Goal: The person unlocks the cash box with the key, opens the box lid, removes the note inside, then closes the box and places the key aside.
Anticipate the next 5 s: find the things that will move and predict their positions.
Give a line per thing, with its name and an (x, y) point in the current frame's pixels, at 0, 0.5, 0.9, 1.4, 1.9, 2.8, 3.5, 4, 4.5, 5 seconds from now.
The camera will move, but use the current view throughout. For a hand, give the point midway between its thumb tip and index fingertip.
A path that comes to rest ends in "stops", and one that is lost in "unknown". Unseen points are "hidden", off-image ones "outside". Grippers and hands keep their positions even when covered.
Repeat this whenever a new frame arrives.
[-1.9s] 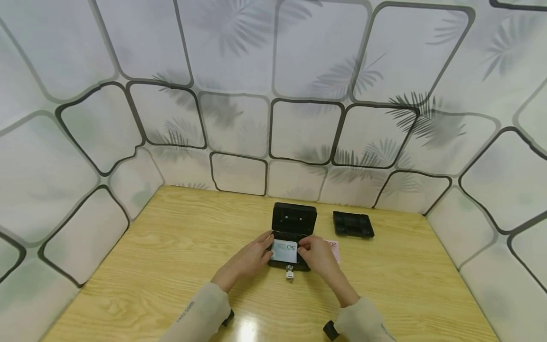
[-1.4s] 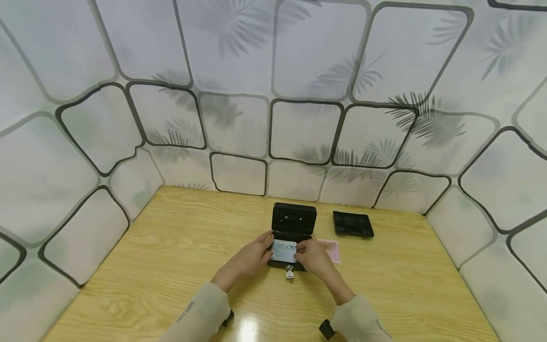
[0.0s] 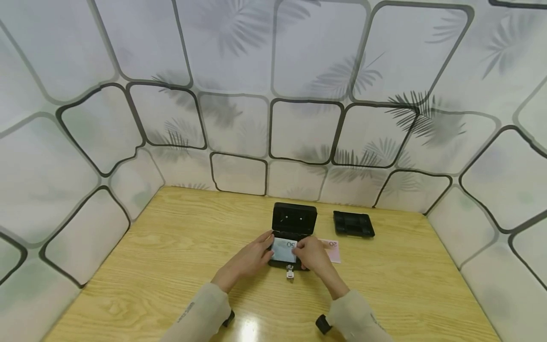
folded blue-green 50 banknote: (285, 250) (288, 241) (294, 236) (322, 228) (358, 231) (369, 251) (357, 254) stops
right hand: (294, 254) (297, 240) (303, 238) (331, 230) (366, 233) (379, 249) (366, 252) (366, 252) (357, 238) (325, 239)

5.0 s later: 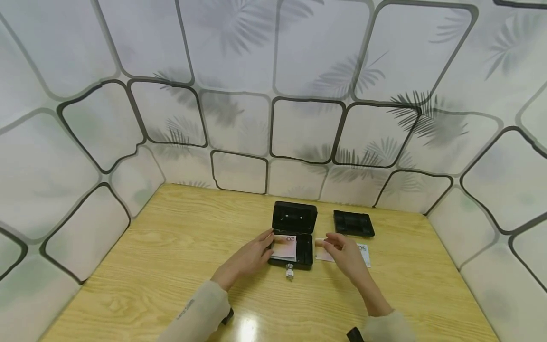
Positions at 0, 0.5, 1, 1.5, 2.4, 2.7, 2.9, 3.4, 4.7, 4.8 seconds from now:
folded orange-pink 20 banknote: (284, 247) (284, 247) (284, 246) (283, 245) (283, 242) (286, 241) (288, 239) (294, 232) (372, 244) (379, 245)
right hand: (325, 239) (300, 241) (292, 246) (292, 241) (289, 244) (293, 243) (296, 241) (301, 235) (378, 250) (386, 251)

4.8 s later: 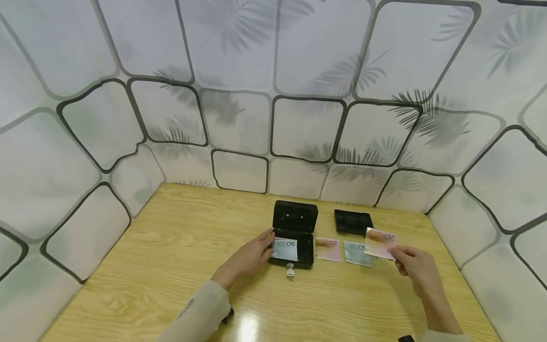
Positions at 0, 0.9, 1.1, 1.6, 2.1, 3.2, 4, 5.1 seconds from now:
folded orange-pink 20 banknote: (380, 244) (409, 247) (402, 250) (391, 255) (388, 258) stops
right hand: (387, 250) (417, 252) (411, 255) (402, 256) (399, 259) (400, 252) (347, 250) (301, 241)

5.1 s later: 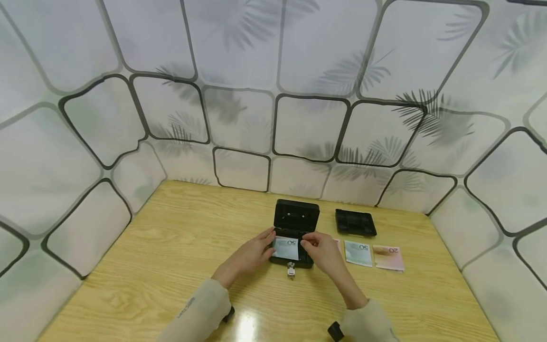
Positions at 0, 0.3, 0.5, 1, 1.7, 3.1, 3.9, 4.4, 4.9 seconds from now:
folded blue-green 50 banknote: (286, 248) (286, 248) (286, 248) (286, 248) (284, 244) (306, 228) (356, 245) (342, 269) (332, 273)
right hand: (302, 241) (300, 243) (298, 246) (295, 249) (289, 248) (314, 234) (363, 252) (351, 274) (342, 281)

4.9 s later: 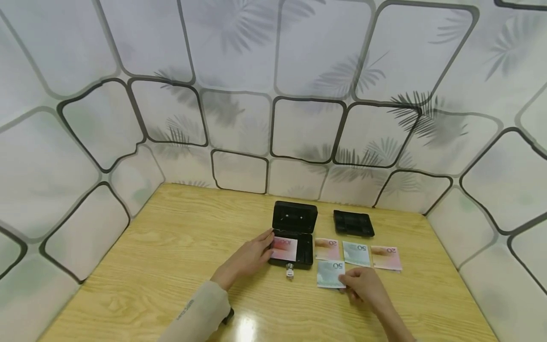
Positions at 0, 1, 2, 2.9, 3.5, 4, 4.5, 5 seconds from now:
right hand: (340, 282) (339, 281) (342, 277) (317, 248) (297, 247) (292, 253) (295, 243) (288, 244)

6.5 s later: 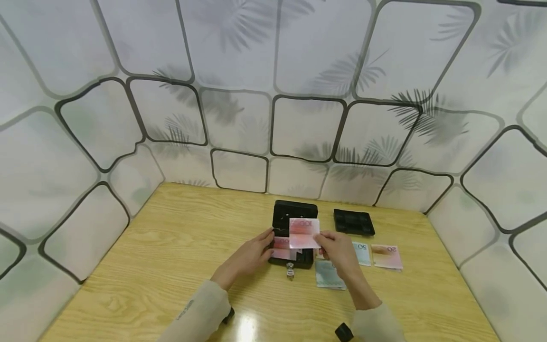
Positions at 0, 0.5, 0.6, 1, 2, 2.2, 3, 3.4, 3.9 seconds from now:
folded pink-red 100 banknote: (304, 233) (350, 245) (357, 248) (382, 267) (362, 280) stops
right hand: (313, 236) (359, 249) (366, 251) (391, 271) (372, 283) (370, 283) (374, 280) (355, 259) (314, 243)

